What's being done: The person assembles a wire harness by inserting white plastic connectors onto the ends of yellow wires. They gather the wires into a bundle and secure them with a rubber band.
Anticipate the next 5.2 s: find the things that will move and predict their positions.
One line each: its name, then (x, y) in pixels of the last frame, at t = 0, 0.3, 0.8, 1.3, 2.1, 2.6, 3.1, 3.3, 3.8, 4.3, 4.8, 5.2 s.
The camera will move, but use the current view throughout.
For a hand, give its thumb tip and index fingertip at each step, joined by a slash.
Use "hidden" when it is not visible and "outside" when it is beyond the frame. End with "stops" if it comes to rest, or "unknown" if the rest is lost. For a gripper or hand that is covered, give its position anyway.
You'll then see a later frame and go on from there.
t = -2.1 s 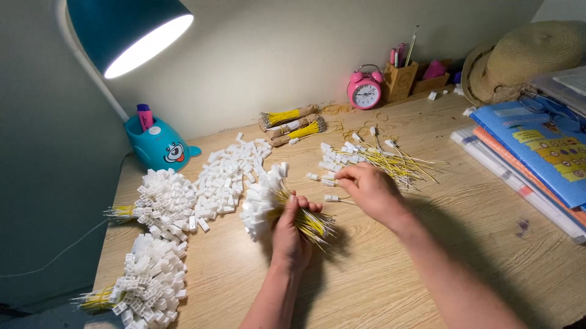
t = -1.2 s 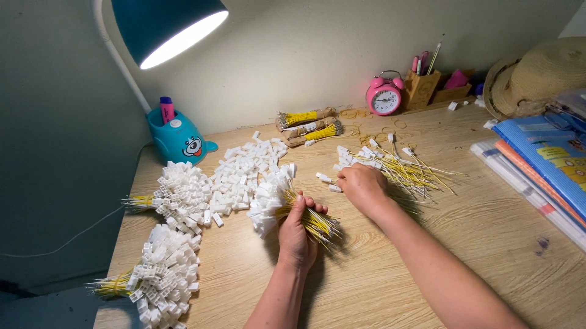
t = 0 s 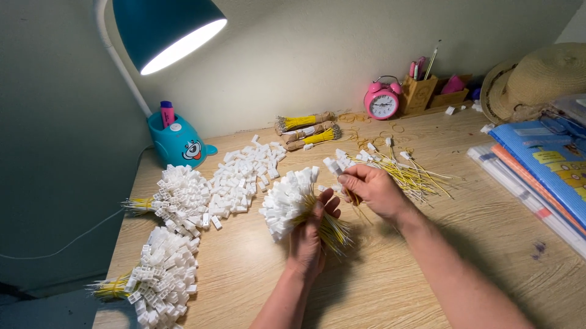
bundle of yellow wires with white connectors: (300, 208) (296, 212) (288, 211) (286, 213) (286, 213) (286, 212) (297, 211) (296, 211) (305, 210) (295, 213) stops
left hand: (322, 203)/(328, 191) (319, 204)/(318, 184) (314, 193)/(312, 186) (307, 200)/(312, 196) (306, 201)/(311, 197) (306, 201)/(311, 197) (322, 206)/(314, 187) (321, 206)/(319, 189) (328, 206)/(332, 199) (308, 201)/(311, 194) (310, 202)/(313, 195) (313, 203)/(315, 195)
right hand: (341, 180)/(339, 182) (317, 191)/(316, 195) (309, 198)/(308, 196) (347, 196)/(348, 193) (338, 193)/(341, 196) (330, 197)/(335, 199) (322, 186)/(319, 198) (318, 187)/(317, 186) (326, 194)/(317, 195) (360, 199)/(366, 199) (369, 191)/(371, 199) (380, 183)/(380, 187)

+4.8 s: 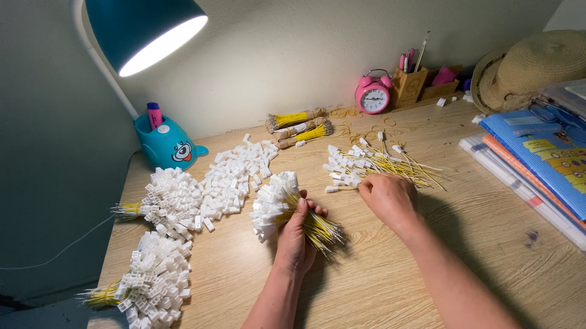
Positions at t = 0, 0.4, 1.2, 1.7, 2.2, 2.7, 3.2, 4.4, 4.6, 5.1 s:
left hand: (303, 200)/(306, 192) (306, 201)/(308, 192) (319, 204)/(326, 187) (304, 196)/(315, 200) (297, 197)/(307, 199) (310, 199)/(311, 191) (316, 203)/(326, 210) (308, 203)/(310, 189) (297, 198)/(298, 194) (301, 200)/(303, 197)
right hand: (363, 186)/(365, 194) (372, 178)/(372, 181) (317, 191)/(317, 186) (354, 182)/(351, 179) (346, 190)/(348, 190) (342, 181)/(345, 182) (320, 182)/(322, 190) (324, 203)/(302, 193) (362, 180)/(358, 175) (332, 181)/(349, 192)

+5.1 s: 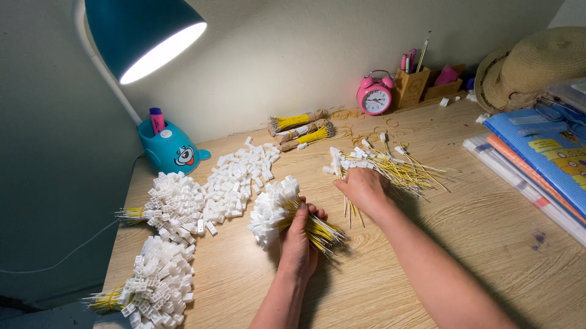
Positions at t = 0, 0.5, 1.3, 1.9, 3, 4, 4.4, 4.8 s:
bundle of yellow wires with white connectors: (287, 216) (290, 214) (291, 215) (292, 215) (303, 217) (298, 218) (296, 215) (284, 215)
left hand: (302, 203)/(305, 199) (309, 202)/(311, 199) (311, 205)/(317, 194) (312, 202)/(318, 198) (327, 214)/(323, 200) (327, 213)/(329, 196) (316, 205)/(313, 196) (301, 202)/(300, 194)
right hand: (334, 182)/(351, 194) (331, 185)/(334, 191) (318, 206)/(316, 209) (344, 196)/(351, 193) (346, 192)/(348, 190) (335, 218)/(322, 199) (357, 194)/(353, 184) (332, 183)/(355, 181)

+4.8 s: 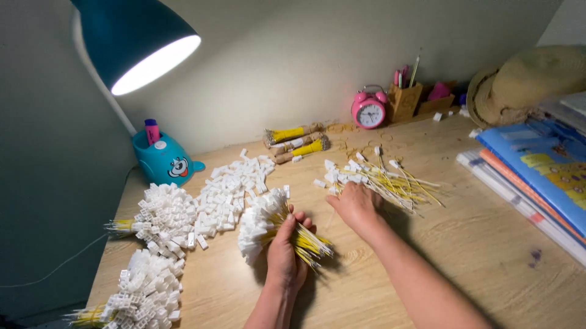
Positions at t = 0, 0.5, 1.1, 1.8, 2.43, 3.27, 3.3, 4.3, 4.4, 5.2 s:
bundle of yellow wires with white connectors: (276, 229) (281, 225) (283, 227) (283, 227) (284, 225) (286, 225) (286, 227) (278, 225) (279, 225) (282, 228)
left hand: (293, 216)/(292, 208) (298, 215)/(300, 206) (299, 215)/(301, 207) (300, 215)/(300, 207) (300, 215)/(302, 208) (311, 217)/(311, 199) (311, 216)/(312, 196) (305, 216)/(305, 200) (306, 214)/(305, 202) (299, 216)/(308, 216)
right hand: (325, 197)/(348, 195) (358, 191)/(359, 191) (354, 185)/(357, 185) (355, 195)/(354, 191) (348, 196)/(346, 189) (318, 194)/(311, 198) (313, 200)/(305, 204) (309, 220)/(295, 205) (310, 219)/(298, 203) (343, 192)/(346, 198)

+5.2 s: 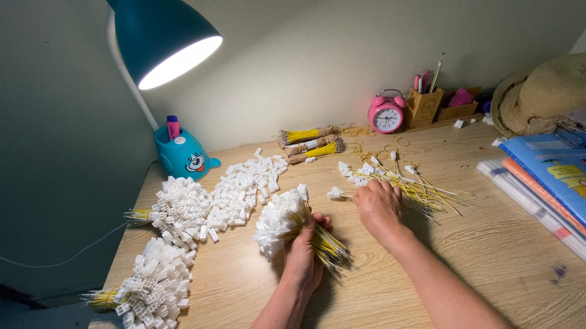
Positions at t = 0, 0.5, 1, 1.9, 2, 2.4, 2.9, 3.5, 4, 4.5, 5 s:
small bunch of yellow wires with connectors: hidden hidden hidden (413, 172) (413, 174) (418, 155) (395, 158) (379, 164) (382, 168) (374, 175) (384, 150)
left hand: (310, 215)/(320, 217) (321, 215)/(325, 205) (310, 217)/(316, 205) (316, 215)/(324, 218) stops
right hand: (357, 196)/(360, 202) (324, 210)/(315, 211) (319, 218)/(314, 217) (416, 177)/(424, 188) (421, 179)/(428, 187) (433, 163)/(437, 174) (390, 162)/(400, 169) (375, 169)/(391, 169) (383, 172)/(385, 177) (379, 183)/(387, 184) (392, 159)/(379, 163)

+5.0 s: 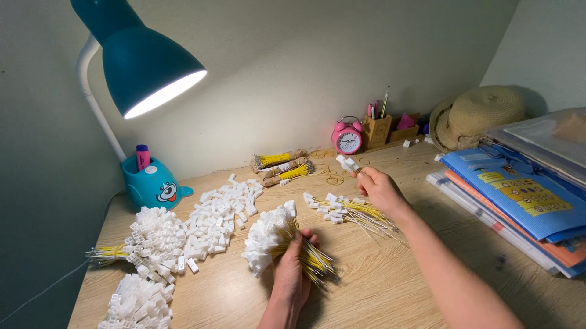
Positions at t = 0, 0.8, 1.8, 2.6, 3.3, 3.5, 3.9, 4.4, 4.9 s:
bundle of yellow wires with white connectors: (282, 242) (284, 240) (275, 245) (280, 246) (268, 248) stops
small bunch of yellow wires with connectors: (353, 167) (321, 246) (325, 201) hidden hidden hidden hidden hidden hidden
few yellow wires with white connectors: hidden (382, 204) (382, 204) (382, 204) (382, 202) (383, 202) (369, 196) (363, 191) (353, 197)
left hand: (299, 232)/(308, 232) (310, 235)/(318, 238) (293, 232)/(302, 234) (304, 232)/(308, 222) (283, 231)/(291, 236) stops
right hand: (361, 175)/(350, 179) (335, 235)/(320, 235) (328, 207)/(321, 212) (300, 225)/(292, 213) (393, 198)/(381, 196) (387, 205)/(387, 204) (374, 196)/(374, 202) (365, 194)/(367, 197) (358, 198)/(359, 200)

